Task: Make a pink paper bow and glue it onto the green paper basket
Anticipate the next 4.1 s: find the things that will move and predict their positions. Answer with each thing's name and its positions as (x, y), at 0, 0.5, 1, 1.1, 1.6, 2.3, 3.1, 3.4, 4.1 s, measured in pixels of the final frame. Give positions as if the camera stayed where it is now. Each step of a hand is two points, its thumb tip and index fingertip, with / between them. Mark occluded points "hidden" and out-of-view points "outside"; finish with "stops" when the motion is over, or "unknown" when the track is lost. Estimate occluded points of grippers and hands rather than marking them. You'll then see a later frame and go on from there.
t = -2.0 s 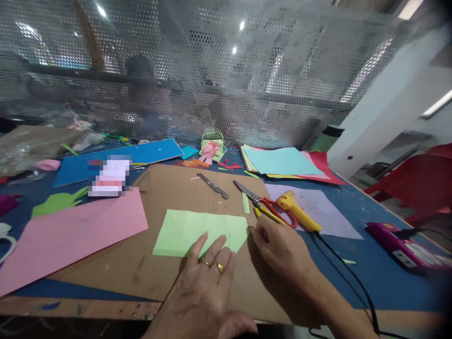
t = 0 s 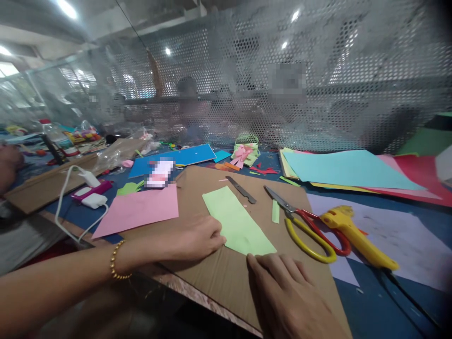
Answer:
left hand: (222, 239)/(208, 248) (222, 249)/(213, 251) (231, 246)/(213, 246) (229, 246)/(213, 244) (227, 246)/(212, 242) (227, 246)/(211, 246) (222, 251)/(215, 246) (236, 253)/(215, 248) (215, 257)/(213, 244)
right hand: (266, 290)/(246, 262) (263, 287)/(245, 262) (256, 276)/(248, 273) (248, 270)/(239, 263) (256, 269)/(255, 281) (257, 270)/(254, 278) (256, 264)/(252, 270) (255, 264)/(248, 265) (270, 269)/(255, 261)

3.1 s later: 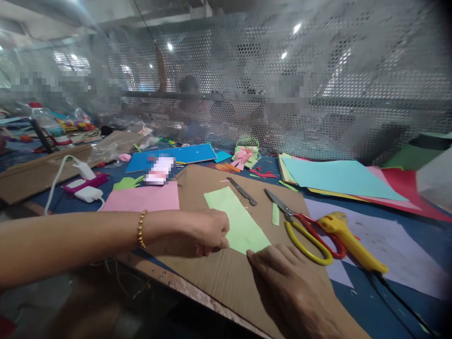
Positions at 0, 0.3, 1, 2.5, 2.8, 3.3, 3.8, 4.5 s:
light green folded paper sheet: (237, 221) (237, 221) (237, 227) (248, 262) (249, 263) (252, 262) stops
left hand: (224, 251)/(218, 246) (238, 254)/(219, 248) (218, 257)/(216, 244) (211, 299)/(225, 290) (213, 298)/(222, 292) (224, 271)/(219, 282) (222, 266)/(216, 279) (226, 260)/(220, 269)
right hand: (259, 265)/(254, 270) (257, 265)/(250, 265) (272, 271)/(257, 262) (243, 318)/(235, 294) (244, 321)/(235, 296) (239, 321)/(232, 297) (243, 320)/(232, 297) (243, 317)/(235, 296)

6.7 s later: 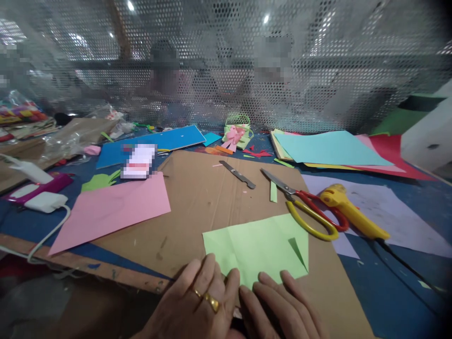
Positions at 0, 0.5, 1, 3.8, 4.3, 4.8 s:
left hand: (247, 321)/(237, 271) (244, 316)/(236, 274) (234, 267)/(217, 264) (229, 304)/(230, 269) (236, 309)/(237, 269) (235, 310)/(239, 267)

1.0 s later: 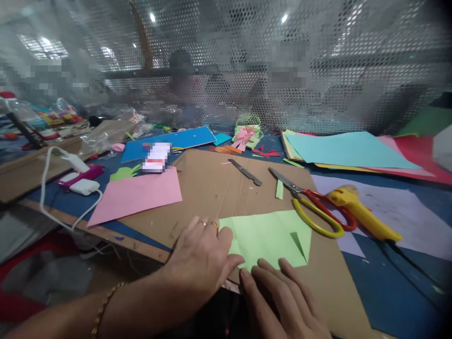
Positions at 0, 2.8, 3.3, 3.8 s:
left hand: (237, 252)/(221, 249) (230, 280)/(232, 252) (236, 286)/(239, 254) (236, 289)/(242, 252)

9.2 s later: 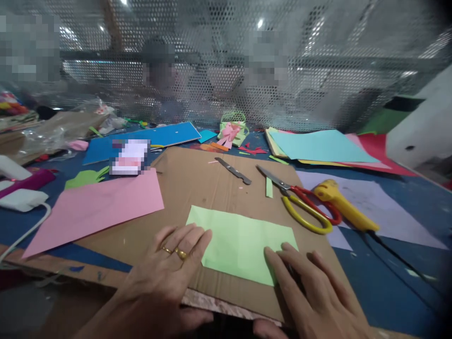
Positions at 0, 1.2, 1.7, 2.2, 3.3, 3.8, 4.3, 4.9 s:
left hand: (216, 303)/(213, 238) (208, 301)/(208, 265) (221, 321)/(210, 246) (223, 310)/(212, 236) (212, 326)/(208, 250) (230, 333)/(235, 259) outside/(232, 259) (231, 189)/(230, 193)
right hand: (256, 319)/(267, 254) (264, 319)/(271, 281) unknown

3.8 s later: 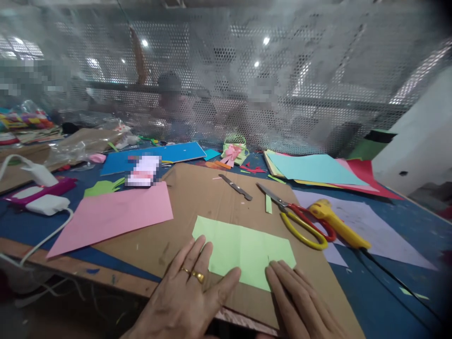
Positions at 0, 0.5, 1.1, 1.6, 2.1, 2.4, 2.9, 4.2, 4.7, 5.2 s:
light green folded paper sheet: (242, 251) (242, 252) (245, 251) (248, 257) (248, 261) (247, 262) (248, 262) (250, 263) (243, 276) (268, 262)
yellow hot glue gun: (337, 223) (337, 223) (337, 223) (337, 223) (348, 227) (360, 227) (383, 226) (378, 231) stops
left hand: outside/(238, 268) outside/(236, 266) (234, 203)/(233, 207) (238, 230)/(238, 238) (237, 230)/(236, 241) (235, 230)/(236, 240) (237, 231)/(235, 241) (237, 258)/(243, 227) (224, 243)/(235, 241) (244, 218)/(244, 231)

